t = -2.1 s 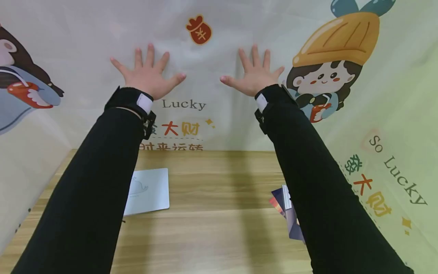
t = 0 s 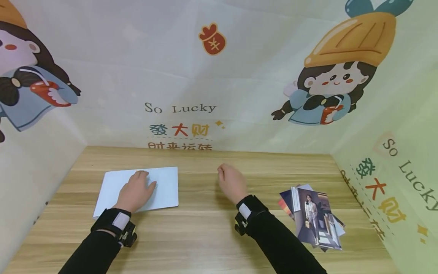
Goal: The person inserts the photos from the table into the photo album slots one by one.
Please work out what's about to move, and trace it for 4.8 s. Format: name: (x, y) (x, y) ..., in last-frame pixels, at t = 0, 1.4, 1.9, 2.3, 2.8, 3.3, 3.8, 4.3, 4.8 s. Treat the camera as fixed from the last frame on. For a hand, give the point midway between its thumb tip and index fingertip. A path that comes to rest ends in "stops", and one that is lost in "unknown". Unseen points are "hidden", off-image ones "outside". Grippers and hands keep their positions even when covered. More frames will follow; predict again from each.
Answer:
light blue photo album: (138, 190) (166, 194) (188, 196) (203, 197) (216, 199) (219, 197) (219, 195) (210, 193) (190, 193)
left hand: (151, 174) (179, 198) (199, 200) (212, 202) (227, 203) (222, 193) (207, 178) (180, 166) (144, 164)
right hand: (214, 168) (219, 188) (221, 194) (232, 196) (242, 193) (239, 177) (211, 161) (185, 176) (181, 196)

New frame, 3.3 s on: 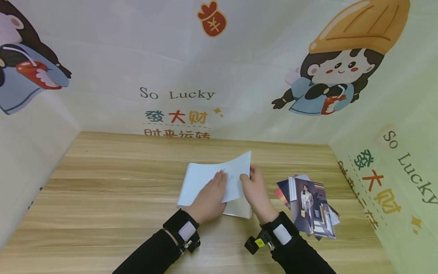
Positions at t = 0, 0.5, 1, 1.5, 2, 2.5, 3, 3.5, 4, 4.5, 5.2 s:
light blue photo album: (216, 187) (217, 186) (208, 184) (187, 182) (180, 183) (177, 183) (187, 189) (192, 196) stops
left hand: (219, 183) (205, 168) (177, 156) (139, 153) (118, 163) (164, 176) (175, 186) (178, 195) (178, 195) unknown
right hand: (237, 168) (209, 151) (182, 166) (178, 185) (181, 190) (193, 190) (207, 190) (222, 189) (286, 179) (303, 191) (305, 190)

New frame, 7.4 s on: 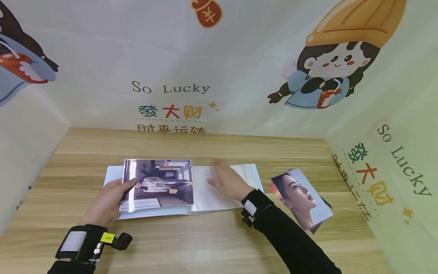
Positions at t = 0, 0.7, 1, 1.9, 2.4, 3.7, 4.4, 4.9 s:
photo of standing person in white: (157, 184) (152, 188) (153, 187) (175, 188) (191, 188) (220, 188) stops
left hand: (140, 176) (132, 180) (134, 179) (155, 180) (165, 180) (189, 187) (191, 201) (194, 203)
right hand: (205, 168) (220, 177) (220, 178) (219, 176) (220, 171) (231, 168) (235, 178) (241, 190)

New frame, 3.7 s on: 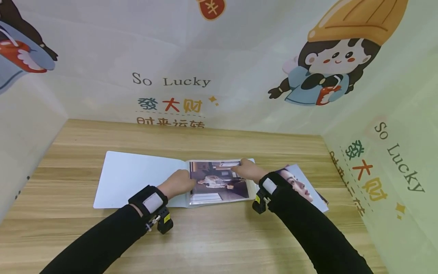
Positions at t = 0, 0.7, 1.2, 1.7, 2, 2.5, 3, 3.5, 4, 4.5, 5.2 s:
photo of standing person in white: (218, 182) (217, 185) (219, 184) (219, 182) (219, 178) (210, 168) (177, 175) (144, 181) (146, 186) (149, 187) (149, 187)
left hand: (188, 180) (190, 194) (193, 196) (193, 195) (192, 195) (175, 176) (137, 157) (110, 163) (154, 171) (158, 180) (158, 181)
right hand: (230, 163) (234, 172) (240, 184) (241, 185) (236, 175) (216, 152) (182, 151) (168, 184) (165, 195) (203, 175) (297, 169)

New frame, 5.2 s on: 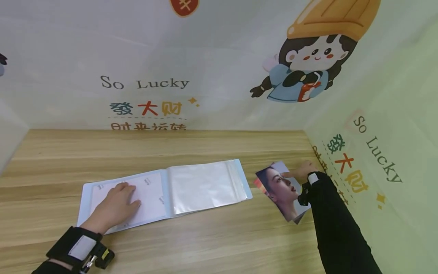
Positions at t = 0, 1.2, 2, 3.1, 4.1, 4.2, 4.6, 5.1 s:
close-up face portrait photo: (284, 191) (284, 188) (253, 141) (174, 174) (196, 175) (195, 176) (194, 177) (187, 185)
left hand: (139, 191) (137, 192) (147, 180) (162, 172) (130, 194) stops
right hand: (283, 166) (276, 170) (249, 130) (194, 152) (206, 165) (205, 166) (203, 165) (199, 171)

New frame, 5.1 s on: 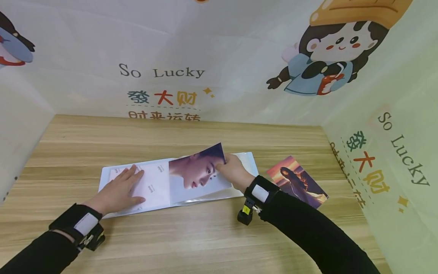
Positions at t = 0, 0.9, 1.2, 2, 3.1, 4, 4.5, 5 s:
close-up face portrait photo: (199, 175) (185, 180) (182, 180) (149, 184) (142, 186) stops
photo of woman at sunset: (297, 184) (297, 184) (297, 184) (297, 184) (297, 184) (297, 185) (297, 187) (290, 161)
right hand: (211, 162) (215, 160) (209, 163) (184, 173) (223, 141) (290, 177) (292, 178) (290, 144)

